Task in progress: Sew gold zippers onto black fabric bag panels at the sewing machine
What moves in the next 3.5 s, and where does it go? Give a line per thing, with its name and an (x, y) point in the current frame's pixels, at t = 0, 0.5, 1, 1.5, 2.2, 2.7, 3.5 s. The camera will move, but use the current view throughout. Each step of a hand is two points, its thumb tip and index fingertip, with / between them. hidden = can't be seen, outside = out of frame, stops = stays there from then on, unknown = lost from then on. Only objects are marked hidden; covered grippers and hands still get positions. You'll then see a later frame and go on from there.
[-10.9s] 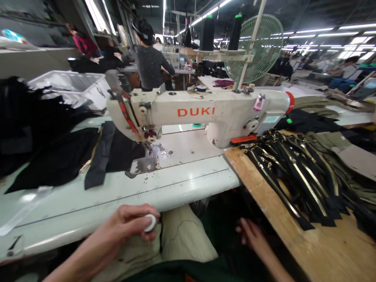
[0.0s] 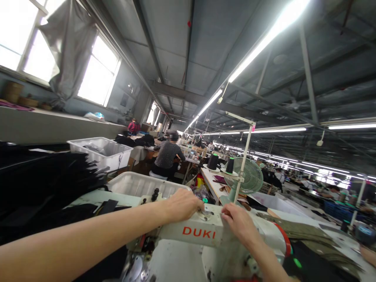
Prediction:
left hand: (196, 208)/(203, 211) (190, 211)/(197, 215) (190, 211)/(197, 215) (191, 210)/(198, 216) (200, 210)/(196, 210) stops
right hand: (222, 211)/(217, 211) (204, 205)/(209, 205) (205, 205)/(208, 202) (203, 207)/(206, 203) (240, 209)/(240, 209) (260, 239)/(258, 239) (208, 215)/(209, 216)

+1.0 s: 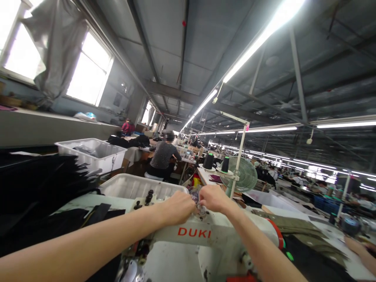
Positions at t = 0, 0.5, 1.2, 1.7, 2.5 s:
left hand: (187, 211)/(194, 215) (188, 210)/(194, 216) (197, 211)/(192, 210) (197, 210)/(191, 212) (198, 207)/(194, 211)
right hand: (201, 205)/(205, 202) (200, 207)/(203, 203) (236, 207)/(236, 208) (256, 237)/(254, 236) (205, 215)/(206, 216)

